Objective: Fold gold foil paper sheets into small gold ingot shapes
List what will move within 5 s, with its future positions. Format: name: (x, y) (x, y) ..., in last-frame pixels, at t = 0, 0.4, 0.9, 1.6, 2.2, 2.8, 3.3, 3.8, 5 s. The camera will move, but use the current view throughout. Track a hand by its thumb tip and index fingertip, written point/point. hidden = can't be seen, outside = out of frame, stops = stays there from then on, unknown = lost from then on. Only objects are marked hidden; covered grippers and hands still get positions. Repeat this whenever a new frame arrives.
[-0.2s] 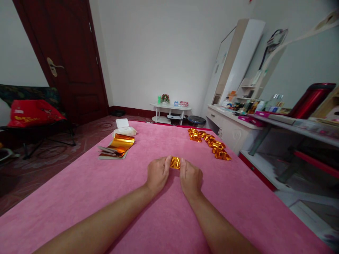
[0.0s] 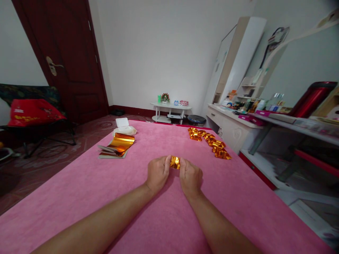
folded gold foil ingot: (175, 162) (175, 163) (176, 156) (176, 158) (194, 140) stops
left hand: (170, 157)/(171, 166) (170, 157)/(171, 167) (168, 153)/(170, 162) (168, 154)/(171, 152) (173, 158)/(174, 157) (173, 161)/(175, 161) (172, 165)/(176, 167) (166, 168)/(172, 168) (111, 153)/(111, 155)
right hand: (183, 160)/(179, 164) (183, 160)/(179, 165) (184, 157)/(181, 162) (186, 162)/(182, 154) (199, 140)/(202, 143) (195, 145)/(195, 139) unknown

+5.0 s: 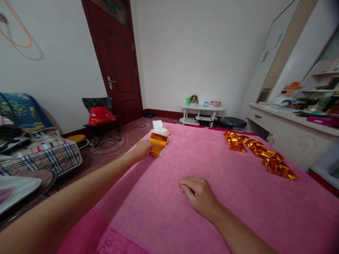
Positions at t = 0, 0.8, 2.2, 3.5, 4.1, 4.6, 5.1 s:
gold foil sheet with white back: (157, 144) (158, 142) (157, 142) (207, 173) (204, 176) (206, 181) (207, 186)
left hand: (151, 151)/(151, 152) (161, 150)/(153, 154) (159, 151)/(153, 154) (201, 170)/(199, 160) (196, 176)/(205, 168) (203, 197)/(211, 182) (207, 193)/(201, 195)
right hand: (184, 185)/(177, 186) (184, 185)/(177, 187) (184, 186)/(177, 187) (218, 166)/(215, 161) (214, 170)/(211, 164) (220, 181)/(210, 171) (217, 190)/(214, 197)

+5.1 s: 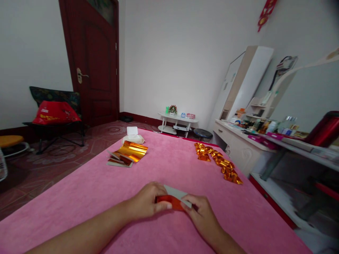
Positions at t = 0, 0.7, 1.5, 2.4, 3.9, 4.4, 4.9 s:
gold foil sheet with white back: (174, 198) (172, 194) (172, 181) (175, 174) (178, 180) stops
left hand: (172, 207)/(167, 209) (166, 202)/(166, 187) (167, 177)/(168, 163) (168, 170)/(170, 170) (168, 173)/(168, 174) stops
right hand: (182, 202)/(179, 209) (178, 196)/(181, 187) (181, 178)/(181, 174) (187, 174)/(184, 175) (188, 174)/(191, 177) (189, 174)/(191, 174) (190, 174)/(194, 171)

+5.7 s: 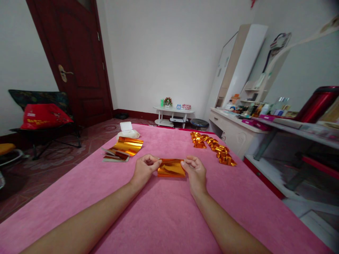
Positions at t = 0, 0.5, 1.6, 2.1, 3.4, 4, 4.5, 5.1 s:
gold foil sheet with white back: (171, 168) (172, 173) (176, 176) (178, 177) (178, 176) (174, 168) stops
left hand: (162, 161)/(158, 164) (162, 166)/(160, 162) (171, 178)/(178, 180) (174, 181)/(179, 178) (177, 184)/(178, 166) (168, 163)/(169, 165) (167, 163)/(167, 166) (168, 163)/(165, 167)
right hand: (183, 162)/(187, 158) (181, 165)/(184, 163) (183, 169)/(183, 166) (183, 168)/(183, 167) (179, 168)/(181, 167) (183, 161)/(184, 161) (183, 161)/(182, 163) (182, 162)/(181, 163)

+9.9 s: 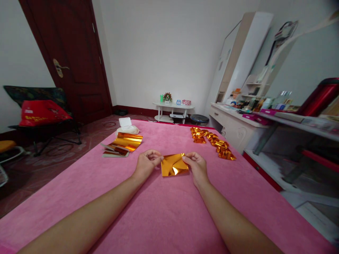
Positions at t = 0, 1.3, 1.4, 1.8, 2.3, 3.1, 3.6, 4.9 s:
gold foil sheet with white back: (174, 165) (175, 172) (175, 172) (170, 170) (175, 172) (173, 172) (172, 153) (176, 148)
left hand: (165, 157)/(161, 157) (174, 178)/(179, 173) (174, 180)/(180, 173) (172, 182)/(177, 173) (172, 183)/(179, 167) (172, 186)/(175, 155) (173, 162)/(172, 165) (163, 151)/(161, 158)
right hand: (183, 157)/(187, 157) (182, 167)/(181, 163) (182, 167)/(180, 163) (172, 171)/(170, 164) (157, 217)/(172, 178) (176, 161)/(180, 164) (179, 151)/(180, 154) (183, 151)/(183, 161)

